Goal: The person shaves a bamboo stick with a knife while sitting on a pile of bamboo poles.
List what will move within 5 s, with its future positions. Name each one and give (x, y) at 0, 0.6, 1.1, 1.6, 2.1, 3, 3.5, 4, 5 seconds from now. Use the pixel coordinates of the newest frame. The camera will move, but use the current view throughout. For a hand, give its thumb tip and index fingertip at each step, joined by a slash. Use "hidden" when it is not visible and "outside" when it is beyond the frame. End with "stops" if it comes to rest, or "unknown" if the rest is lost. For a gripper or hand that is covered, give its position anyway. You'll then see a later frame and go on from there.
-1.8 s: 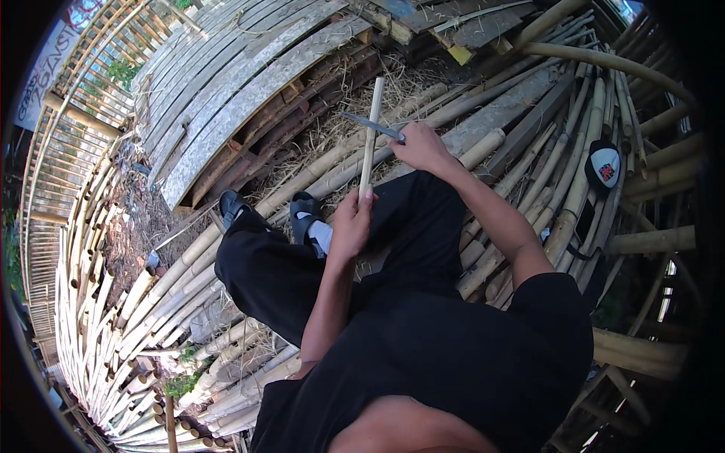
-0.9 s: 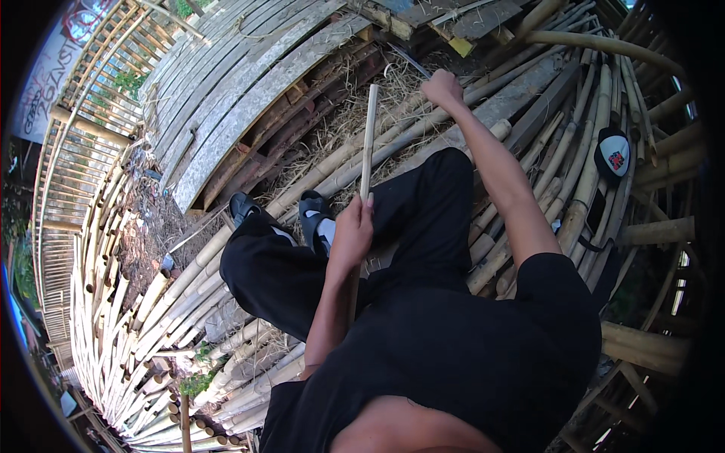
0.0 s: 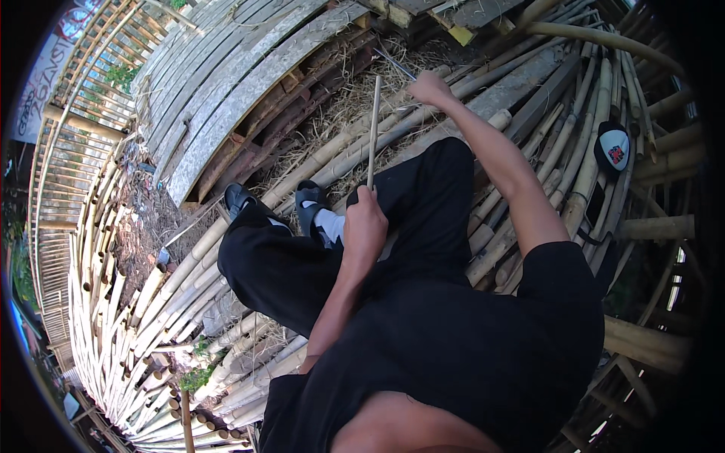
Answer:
pale bamboo stick: (370, 174) (362, 174) (354, 169) (356, 171) (358, 165) (348, 166) (353, 165) (361, 165) (344, 169)
knife with black handle: (406, 72) (372, 132) (402, 57) (375, 89) (374, 126) (360, 89) (356, 122) (364, 132) (386, 87)
left hand: (377, 197)/(371, 204) (364, 185)/(367, 205) (355, 181)/(361, 202) (357, 181)/(362, 203) (357, 179)/(360, 201) (353, 178)/(358, 202) (358, 172)/(359, 194) (366, 177)/(365, 190) (349, 184)/(348, 196)
right hand: (415, 90)/(422, 90) (384, 144)/(394, 145) (404, 76)/(413, 77) (385, 101)/(393, 100) (378, 133)/(391, 138) (375, 100)/(383, 99) (375, 128)/(384, 124) (383, 143)/(388, 140) (402, 106)/(413, 108)

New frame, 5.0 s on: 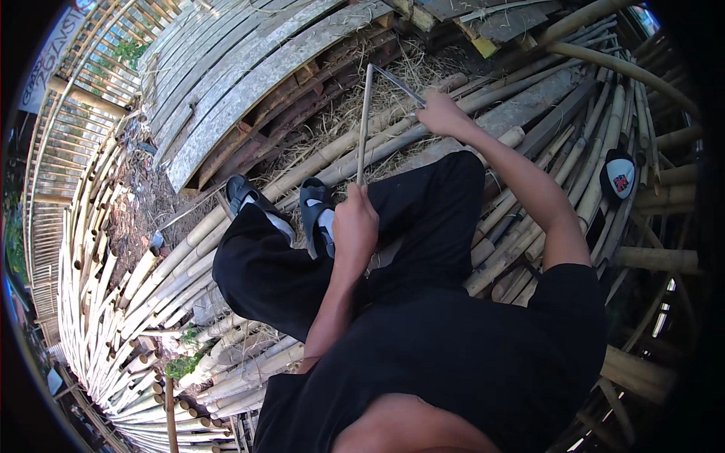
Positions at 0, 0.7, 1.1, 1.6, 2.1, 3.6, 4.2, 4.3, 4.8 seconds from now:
pale bamboo stick: (360, 172) (364, 175) (356, 175) (363, 179) (368, 178) (359, 191) (348, 205) (357, 204) (363, 205)
knife with black handle: (410, 92) (382, 125) (422, 66) (404, 82) (387, 136) (380, 127) (460, 63) (447, 73) (380, 158)
left hand: (364, 188)/(361, 200) (369, 188)/(366, 199) (361, 190)/(359, 200) (366, 190)/(364, 206) (371, 186)/(370, 206) (356, 202)/(355, 222) (345, 217)/(346, 235) (351, 217)/(350, 238) (361, 213)/(358, 234)
right hand: (424, 114)/(434, 116) (401, 132)/(406, 126) (427, 83)/(437, 87) (417, 99)/(421, 102) (401, 150)/(407, 151) (390, 141)/(401, 145) (461, 79)/(467, 82) (442, 92)/(448, 101) (395, 171)/(404, 171)

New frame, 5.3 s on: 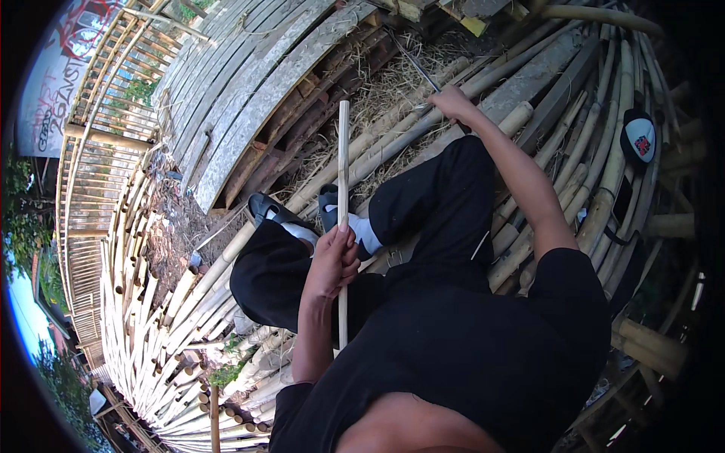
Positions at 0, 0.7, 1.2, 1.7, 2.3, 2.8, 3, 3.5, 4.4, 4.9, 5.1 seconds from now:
pale bamboo stick: (343, 213) (334, 206) (356, 252) (380, 268) (343, 258) (337, 230) (346, 229) (367, 242) (365, 212) (367, 206) (354, 211)
knife with black handle: (428, 79) (435, 97) (478, 138) (482, 158) (501, 107) (437, 150) (439, 149) (449, 126) (389, 192) (386, 202) (376, 184)
left hand: (344, 224)/(347, 244) (331, 227)/(326, 231) (349, 264)/(343, 245) (381, 276)/(373, 276) (336, 288)/(322, 288) (344, 236)/(339, 240) (354, 232)/(345, 233) (376, 259)/(370, 254) (374, 218)/(375, 224) (391, 228)/(380, 223) (380, 228)/(363, 226)
right hand: (433, 98)/(443, 104) (418, 96)/(399, 106) (457, 144)/(432, 139) (452, 161)/(458, 175) (475, 102)/(474, 120) (421, 157)/(414, 165) (420, 152)/(414, 162) (425, 124)/(419, 136) (393, 199)/(411, 200) (389, 201)/(396, 201) (382, 181)/(387, 180)

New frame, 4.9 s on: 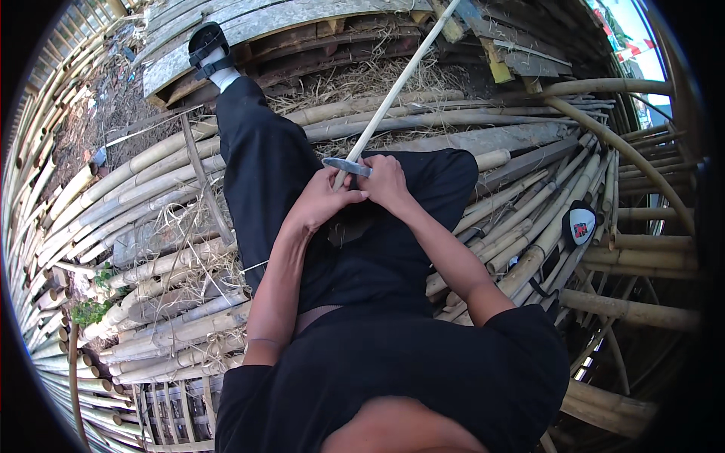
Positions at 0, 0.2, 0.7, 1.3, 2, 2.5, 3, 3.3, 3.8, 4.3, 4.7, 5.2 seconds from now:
pale bamboo stick: (351, 159) (336, 157) (354, 163) (365, 161) (349, 154) (347, 157) stops
knife with black handle: (355, 169) (348, 148) (417, 129) (404, 142) (362, 153) (380, 120) (380, 136) (384, 122) (384, 141) (398, 113) (381, 127) (404, 103)
left hand: (367, 192)/(355, 182) (356, 187)/(338, 177) (364, 195)/(343, 198) (359, 183)/(346, 182) (354, 165)/(350, 181) (349, 166)/(341, 173) (353, 170)/(345, 177) (352, 171)/(345, 174) (350, 171)/(343, 178) stops
right hand: (361, 168)/(364, 173) (357, 147)/(360, 150) (407, 126)/(402, 143) (382, 137)/(381, 150) (375, 168)/(382, 174) (389, 131)/(396, 143) (388, 142)/(400, 150) (393, 133)/(401, 148) (389, 145)/(404, 155) (404, 118)/(415, 138) (389, 134)/(401, 149) (405, 112)/(411, 130)

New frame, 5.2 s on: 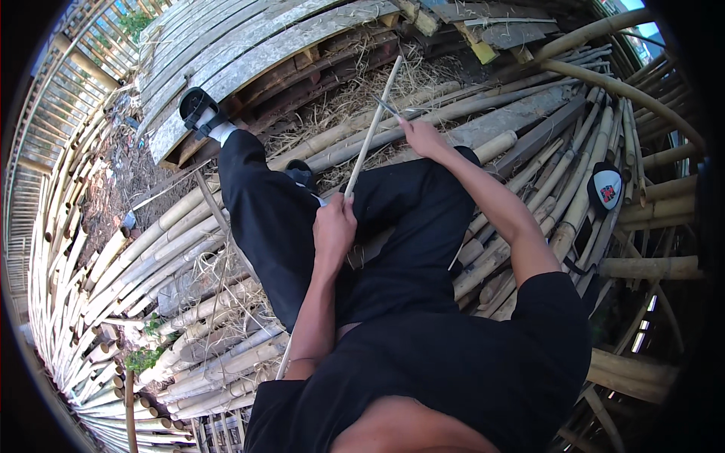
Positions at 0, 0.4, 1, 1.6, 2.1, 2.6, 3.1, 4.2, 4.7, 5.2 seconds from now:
pale bamboo stick: (350, 189) (346, 193) (341, 198) (338, 194) outside (216, 84) (251, 140) (226, 55) (237, 89) (292, 84)
knife with black handle: (395, 114) (384, 127) (381, 135) (384, 133) (400, 139) (400, 159) (351, 206) (317, 100) (318, 112) (348, 123)
left hand: (350, 200)/(346, 208) (347, 197)/(343, 202) (347, 202)/(339, 196) (344, 200)/(337, 197) (160, 16)/(178, 20) (170, 70)/(205, 89) (274, 107)/(281, 134) (304, 143)/(265, 85) unknown
right hand: (397, 124)/(410, 139) (390, 135)/(404, 147) (381, 152)/(396, 166) (387, 141)/(395, 161) (401, 139)/(394, 165) (396, 163)/(394, 187) (344, 216)/(350, 231) (316, 115)/(326, 106) (314, 131)/(325, 121) (349, 151)/(349, 163)

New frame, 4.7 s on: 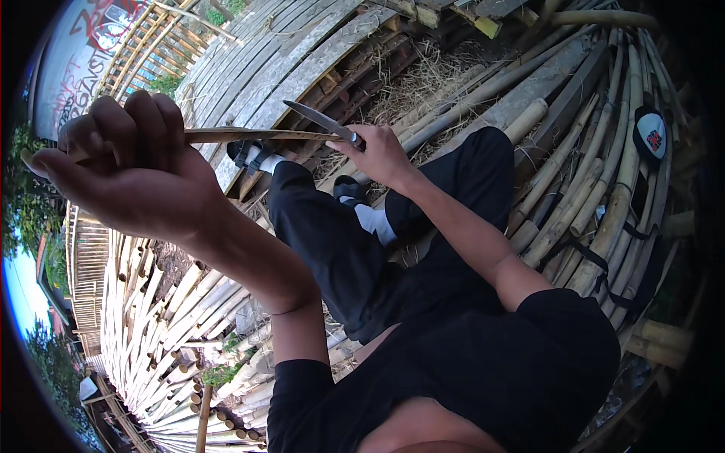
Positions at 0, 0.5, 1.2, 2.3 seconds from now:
pale bamboo stick: (244, 134) (282, 119) (291, 107) (268, 107)
knife with black handle: (336, 129) (364, 133) (351, 146) (369, 150)
left hand: (38, 166)/(109, 169) (64, 135)/(95, 164) (64, 97)/(97, 142) (71, 94)/(120, 114)
right hand: (336, 147)/(346, 136) (370, 157)/(375, 168) (355, 149)/(359, 165) (369, 155)/(374, 170)

